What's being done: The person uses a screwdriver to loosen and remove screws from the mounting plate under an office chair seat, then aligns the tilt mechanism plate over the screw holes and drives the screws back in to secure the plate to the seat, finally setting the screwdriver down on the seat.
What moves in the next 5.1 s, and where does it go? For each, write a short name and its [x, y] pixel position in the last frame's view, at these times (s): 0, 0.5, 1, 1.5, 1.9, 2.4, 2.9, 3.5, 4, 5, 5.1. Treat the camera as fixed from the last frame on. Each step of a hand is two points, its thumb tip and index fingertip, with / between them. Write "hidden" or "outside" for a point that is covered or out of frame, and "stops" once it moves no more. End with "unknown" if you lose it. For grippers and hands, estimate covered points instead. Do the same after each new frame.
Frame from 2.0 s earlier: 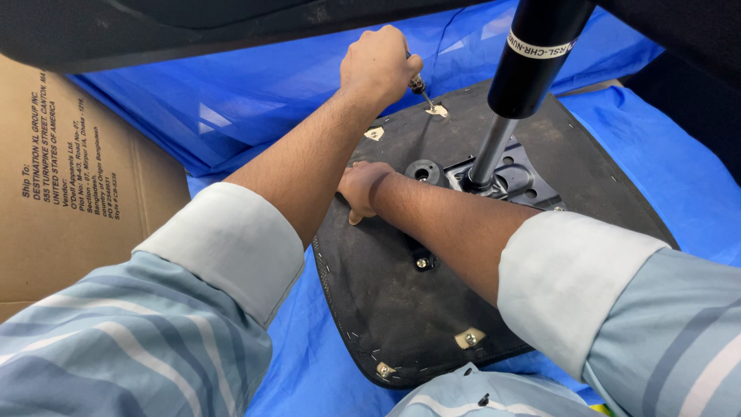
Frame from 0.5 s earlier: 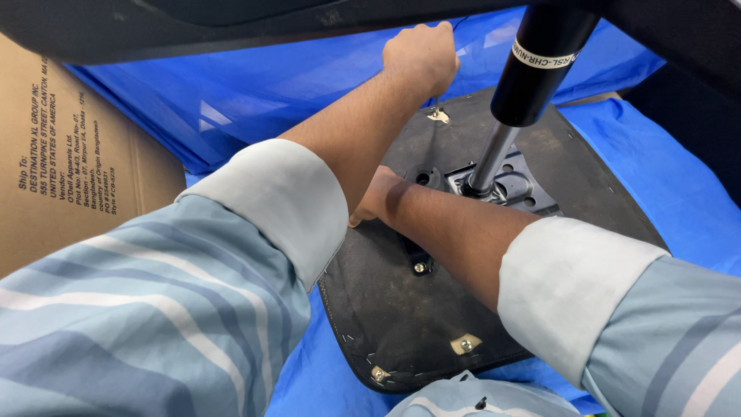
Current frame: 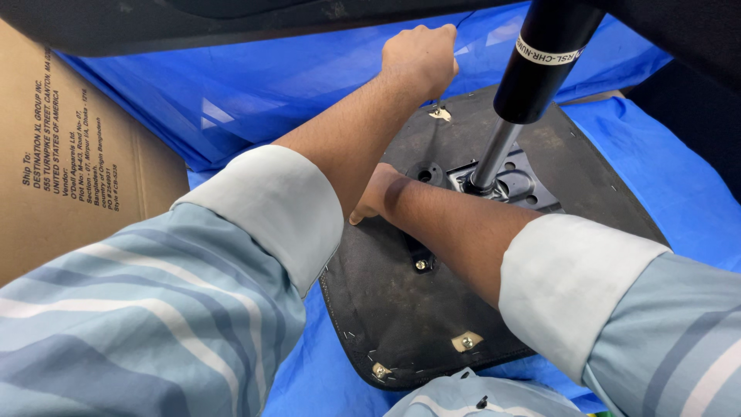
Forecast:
right hand: [351, 225]/[317, 193] [359, 189]/[326, 187] [354, 192]/[319, 187] [350, 179]/[318, 178] [354, 183]/[321, 178] [347, 192]/[313, 188] [344, 206]/[316, 193] [344, 195]/[317, 185] [352, 202]/[324, 193] [342, 220]/[310, 196] [350, 223]/[319, 196]

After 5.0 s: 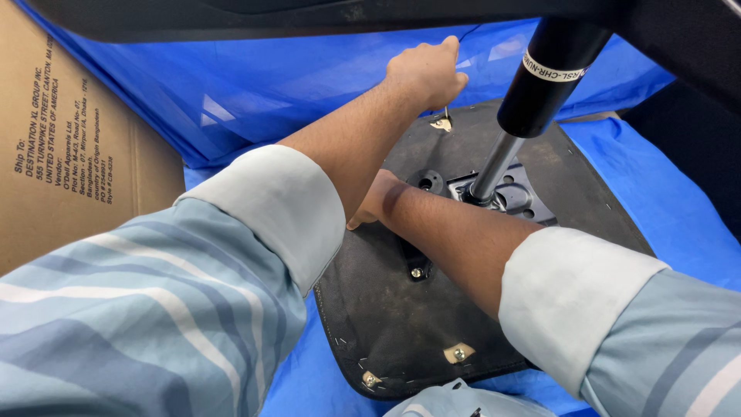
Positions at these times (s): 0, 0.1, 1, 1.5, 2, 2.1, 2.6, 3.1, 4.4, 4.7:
black-handled screwdriver: [446, 109] [446, 109] [434, 91] [436, 91] [439, 102] [439, 103] [437, 99] [443, 112] [439, 90] [439, 90]
left hand: [455, 79]/[444, 63] [456, 81]/[443, 62] [439, 66]/[421, 68] [439, 68]/[422, 67] [447, 74]/[442, 40] [453, 66]/[436, 44] [451, 63]/[429, 53] [436, 92]/[431, 68] [444, 73]/[428, 74] [444, 75]/[428, 74]
right hand: [340, 222]/[310, 197] [349, 226]/[319, 197] [353, 228]/[335, 191] [352, 227]/[338, 191] [350, 226]/[337, 197] [350, 226]/[335, 197] [351, 227]/[336, 199] [345, 227]/[319, 199] [356, 227]/[337, 189] [356, 228]/[337, 186]

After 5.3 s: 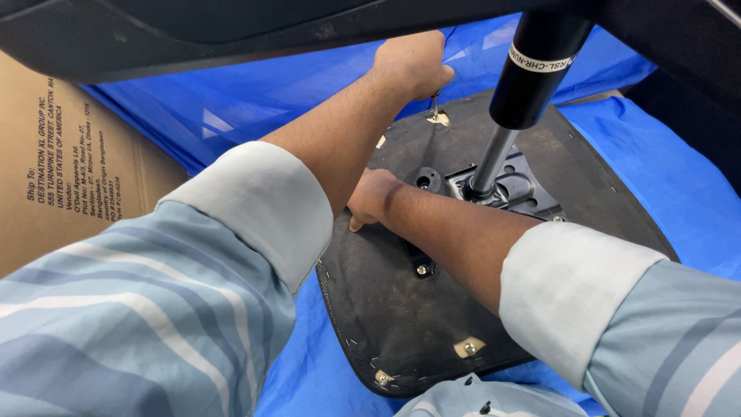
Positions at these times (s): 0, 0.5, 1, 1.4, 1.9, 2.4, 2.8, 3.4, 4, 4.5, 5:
left hand: [443, 73]/[432, 62] [443, 55]/[427, 65] [460, 56]/[438, 45] [442, 65]/[444, 36] [447, 60]/[435, 35] [446, 67]/[431, 48] [446, 72]/[429, 64] [442, 75]/[425, 68] [445, 76]/[431, 67] [447, 70]/[434, 58] [460, 62]/[437, 50]
right hand: [354, 230]/[336, 199] [353, 230]/[345, 208] [353, 225]/[321, 199] [352, 226]/[318, 197] [355, 228]/[338, 204] [356, 229]/[340, 207] [355, 231]/[344, 208] [420, 212]/[420, 205] [485, 60]/[506, 39] [497, 53]/[516, 47] [505, 51]/[521, 44]

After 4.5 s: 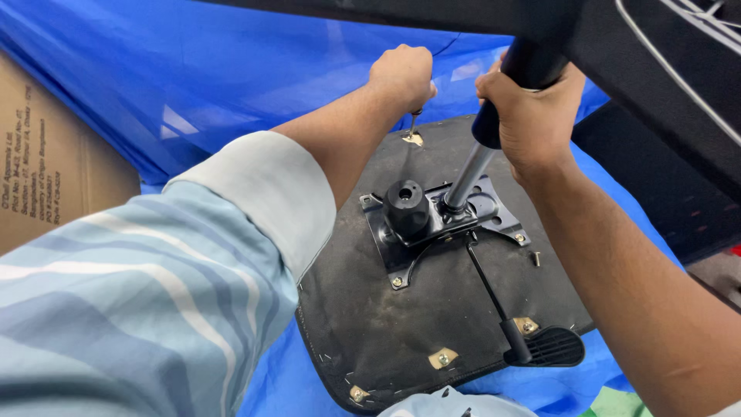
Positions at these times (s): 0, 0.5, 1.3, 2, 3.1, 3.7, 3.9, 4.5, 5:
left hand: [428, 92]/[417, 80] [440, 86]/[420, 73] [433, 78]/[424, 65] [433, 78]/[418, 58] [443, 70]/[418, 61] [432, 85]/[417, 57] [436, 72]/[414, 56] [428, 88]/[422, 62] [432, 77]/[412, 56]
right hand: [477, 79]/[493, 75] [483, 77]/[497, 73] [497, 75]/[512, 62] [452, 154]/[471, 165] [454, 146]/[474, 161] stops

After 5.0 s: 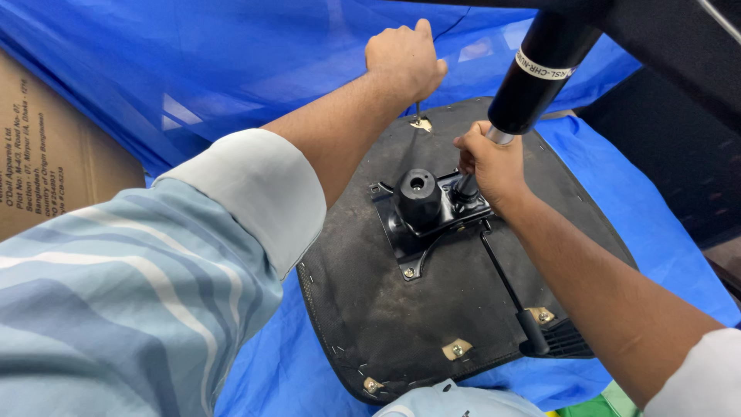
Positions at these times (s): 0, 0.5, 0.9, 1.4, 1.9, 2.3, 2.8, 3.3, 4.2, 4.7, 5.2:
black-handled screwdriver: [417, 104] [419, 99] [418, 96] [420, 96] [421, 99] [416, 93] [352, 144] [295, 261] [368, 271] [383, 265] [403, 250]
left hand: [435, 66]/[415, 44] [423, 71]/[419, 48] [419, 77]/[417, 51] [426, 64]/[416, 50] [429, 72]/[421, 57] [422, 69]/[410, 56] [353, 135]/[339, 121] [292, 252]/[287, 253] [385, 270]/[368, 268] [387, 271]/[378, 262] [404, 260]/[393, 238]
right hand: [459, 139]/[477, 154] [463, 138]/[479, 155] [462, 140]/[480, 155] [460, 140]/[482, 156] [462, 138]/[481, 154] [462, 135]/[483, 151] [464, 135]/[486, 151] [500, 210]/[525, 166] [407, 286]/[408, 272] stops

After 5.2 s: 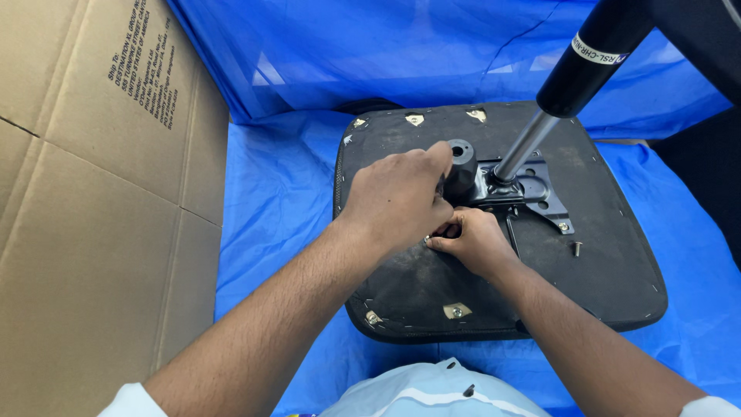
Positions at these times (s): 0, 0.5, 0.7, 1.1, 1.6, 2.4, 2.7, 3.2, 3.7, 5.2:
left hand: [437, 199]/[432, 177] [458, 184]/[422, 180] [446, 193]/[434, 177] [442, 194]/[431, 172] [442, 186]/[415, 173] [441, 185]/[416, 181] [433, 200]/[421, 179] [441, 199]/[418, 181] stops
right hand: [430, 246]/[436, 237] [429, 246]/[434, 237] [429, 244]/[434, 237] [428, 244]/[433, 237] [425, 244]/[430, 236] [424, 246]/[429, 236] [425, 246]/[430, 235] [478, 196]/[486, 197] [521, 101]/[575, 83] [455, 233]/[454, 224]

